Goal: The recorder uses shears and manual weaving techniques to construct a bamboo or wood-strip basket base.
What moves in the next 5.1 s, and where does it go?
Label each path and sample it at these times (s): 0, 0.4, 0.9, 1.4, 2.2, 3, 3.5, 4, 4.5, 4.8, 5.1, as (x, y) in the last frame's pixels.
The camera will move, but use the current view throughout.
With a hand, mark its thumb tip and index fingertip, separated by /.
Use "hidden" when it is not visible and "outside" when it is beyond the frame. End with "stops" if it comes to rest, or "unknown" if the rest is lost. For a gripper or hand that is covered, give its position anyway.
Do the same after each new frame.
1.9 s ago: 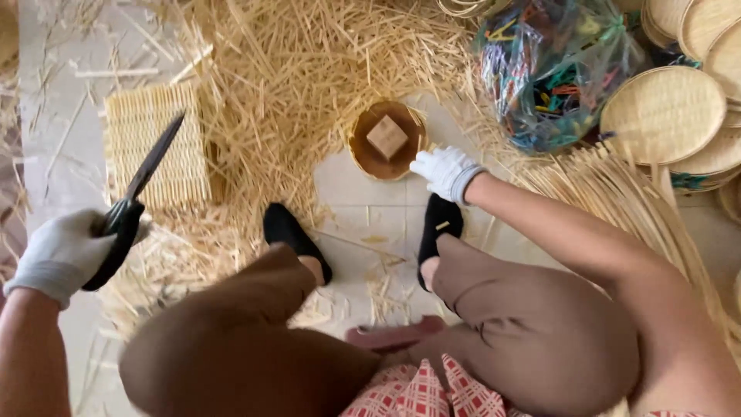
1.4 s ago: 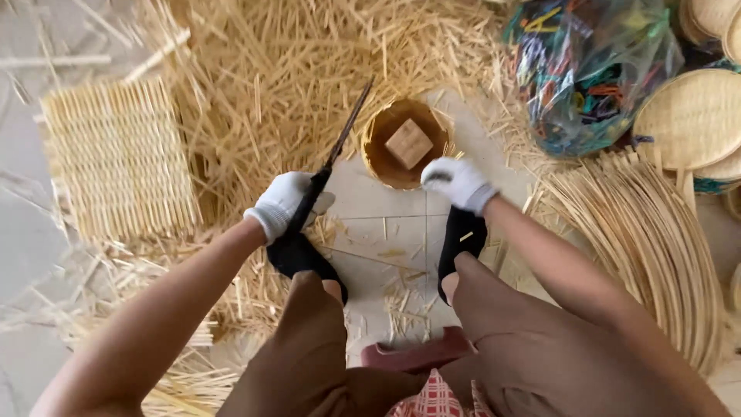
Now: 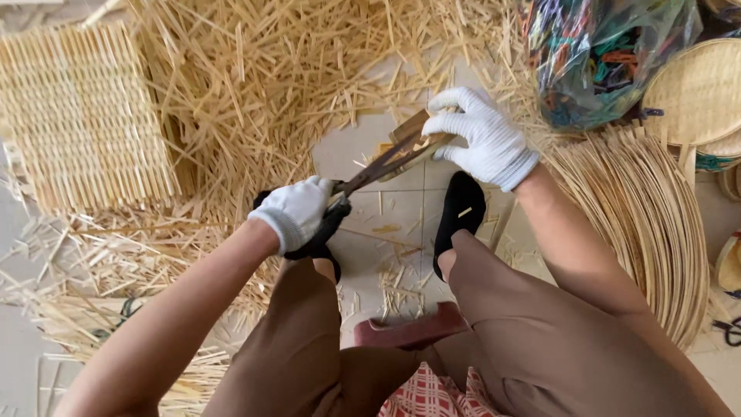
round wooden mold with block handle: (410, 137) (399, 142) (398, 143) (409, 127) (401, 134) (392, 143) (398, 134) (396, 135) (393, 132) (411, 117) (408, 117)
small round woven bamboo tray: (413, 153) (404, 155) (415, 149) (416, 141) (417, 143) (408, 150) (415, 141) (415, 148) (416, 140) (417, 130) (422, 130)
left hand: (348, 205)/(327, 191) (364, 208)/(346, 201) (357, 213)/(340, 200) (352, 220)/(338, 214) (342, 224)/(326, 207) (344, 225)/(332, 213) (339, 211)/(333, 204) (335, 220)/(334, 198) (342, 212)/(331, 197) (336, 200)/(322, 217) (333, 206)/(332, 189)
right hand: (437, 159)/(428, 131) (431, 168)/(424, 129) (426, 170)/(437, 118) (429, 167)/(435, 109) (424, 159)/(440, 113) (416, 173)/(427, 136) (420, 165)/(444, 114) (412, 169)/(429, 129) (421, 164)/(433, 111) (424, 166)/(436, 108) (423, 161)/(445, 99)

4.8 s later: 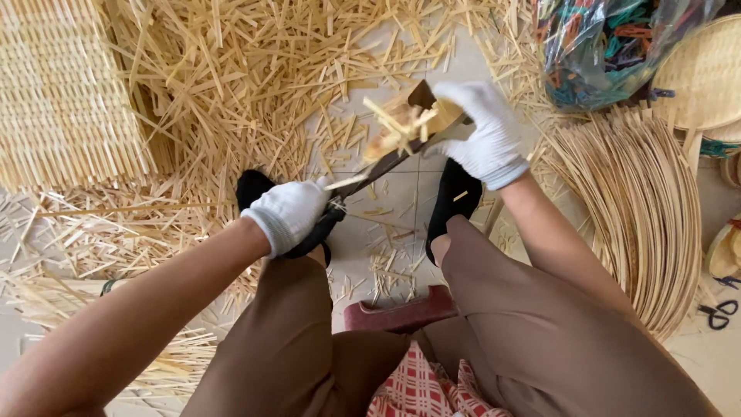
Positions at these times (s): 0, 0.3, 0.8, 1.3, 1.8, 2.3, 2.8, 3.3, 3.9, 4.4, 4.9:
large black-handled shears: (345, 190) (350, 177) (345, 185) (338, 190) (344, 185) (346, 190) (258, 171) (286, 148) (286, 148) (257, 167) (300, 191)
round wooden mold with block handle: (410, 114) (408, 114) (395, 125) (397, 118) (402, 119) (394, 129) (387, 120) (380, 113) (395, 116) (407, 116) (403, 123)
small round woven bamboo tray: (417, 130) (424, 130) (415, 135) (405, 134) (408, 139) (400, 154) (392, 132) (391, 125) (398, 138) (409, 140) (409, 149)
left hand: (326, 188)/(311, 206) (323, 195)/(322, 176) (323, 203)/(318, 188) (326, 211)/(310, 195) (336, 206)/(319, 198) (335, 207)/(320, 203) (262, 200)/(238, 193) (356, 144)/(358, 123) (324, 167)/(301, 140) (260, 200)/(226, 180) (297, 208)/(280, 210)
right hand: (422, 155)/(439, 91) (421, 149)/(450, 82) (418, 150)/(437, 101) (427, 152)/(440, 99) (425, 151)/(440, 109) (425, 146)/(428, 116) (416, 135)/(429, 112) (392, 139)/(398, 107) (415, 136)/(422, 111) (417, 145)/(438, 110) (411, 151)/(433, 112)

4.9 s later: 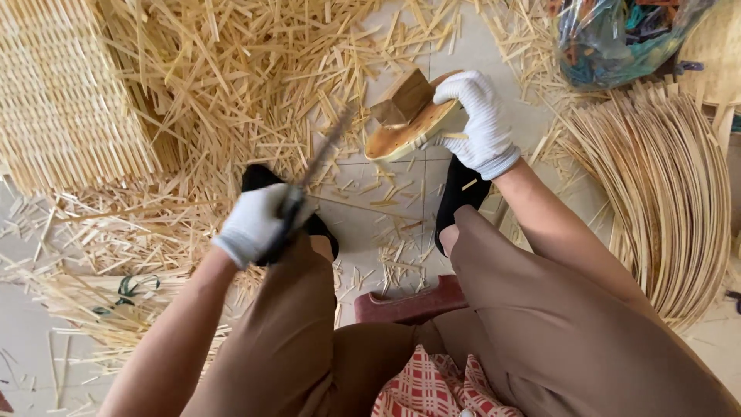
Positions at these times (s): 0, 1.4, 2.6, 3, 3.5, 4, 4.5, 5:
large black-handled shears: (299, 191) (307, 179) (221, 86) (167, 60) (193, 56) stops
round wooden mold with block handle: (410, 111) (408, 112) (453, 93) (453, 104) (415, 107) (407, 135) (398, 140) (411, 145)
small round woven bamboo tray: (417, 139) (420, 137) (448, 112) (446, 103) (410, 104) (404, 114) (398, 118) (398, 149)
left hand: (306, 203)/(289, 206) (308, 189)/(312, 202) (220, 114)/(202, 116) (181, 89)/(157, 92) (379, 64)/(382, 64) (393, 84)/(383, 101) (388, 86)/(385, 97) (415, 169)/(434, 121)
right hand: (420, 141)/(441, 99) (419, 147)/(449, 81) (493, 108)/(480, 87) (481, 138)/(468, 101) (453, 103)/(440, 84) (428, 96)/(426, 112) (428, 98)/(415, 97) (433, 102)/(430, 102)

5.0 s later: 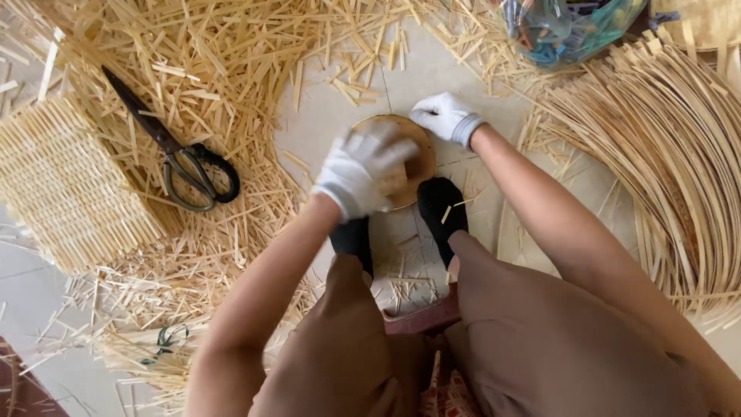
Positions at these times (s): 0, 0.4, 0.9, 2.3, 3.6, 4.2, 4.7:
round wooden mold with block handle: (399, 160) (382, 139) (224, 54) stops
small round woven bamboo tray: (391, 164) (393, 189) (383, 164) (386, 153) (381, 165) (391, 170) (392, 172)
long thin bamboo strip: (513, 162) (513, 162) (513, 162) (513, 162) (513, 162) (513, 162) (532, 183)
left hand: (396, 184)/(405, 136) (394, 159)/(391, 135) (319, 112)/(321, 109) (346, 124)/(346, 122) (347, 130)/(341, 133) (349, 164)/(342, 163) (351, 164)/(343, 161)
right hand: (414, 114)/(414, 113) (415, 119)/(412, 115) (379, 117)/(377, 112) (411, 118)/(412, 115) (375, 118)/(376, 114) (575, 141)/(584, 136) (517, 180)/(533, 184)

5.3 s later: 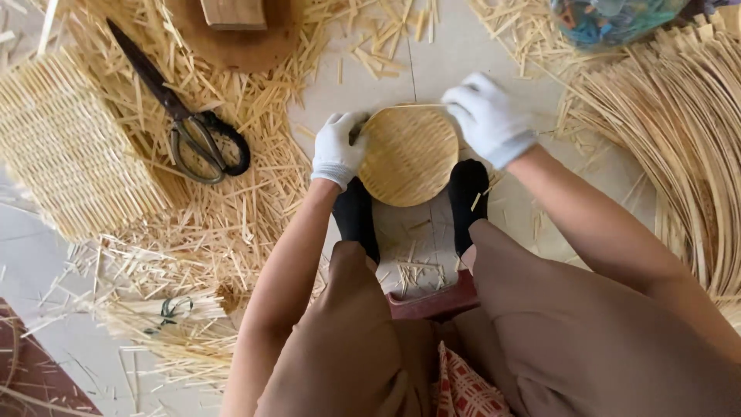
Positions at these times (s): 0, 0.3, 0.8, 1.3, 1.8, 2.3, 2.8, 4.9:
long thin bamboo strip: (486, 107) (505, 67) (504, 54) (488, 119) (493, 141) (491, 144) (494, 146) (459, 139)
left hand: (365, 134)/(365, 116) (363, 137)/(367, 114) (364, 141)/(371, 115) (376, 124)/(374, 118) (380, 120)/(373, 115) (379, 123)/(386, 113) (383, 123)/(388, 114) (344, 165)/(349, 170)
right hand: (450, 108)/(449, 103) (415, 101)/(417, 104) (408, 100)/(406, 103) (415, 115)/(421, 103) (421, 111)/(421, 104) (536, 18)/(551, 7) unknown

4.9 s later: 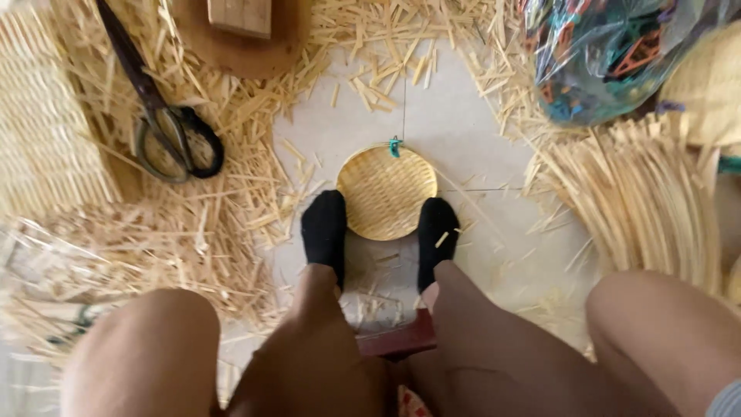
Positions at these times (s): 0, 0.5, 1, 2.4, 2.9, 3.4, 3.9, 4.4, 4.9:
small round woven bamboo tray: (387, 192) (387, 192) (387, 192) (404, 167) (408, 186) (400, 195) stops
long thin bamboo strip: (449, 183) (449, 183) (449, 183) (457, 118) (432, 141) (404, 150) (412, 147) (413, 154) (407, 150)
teal plastic clip: (395, 147) (395, 147) (395, 147) hidden (367, 219) (365, 236) (367, 231) (417, 253) (416, 250)
left hand: (337, 196)/(340, 201) (329, 203)/(333, 211) (340, 233)/(339, 229) (368, 153)/(361, 151) (366, 185)/(360, 173) (374, 170)/(371, 156) (390, 156)/(399, 144) (360, 194)/(355, 159) (371, 186)/(378, 157)

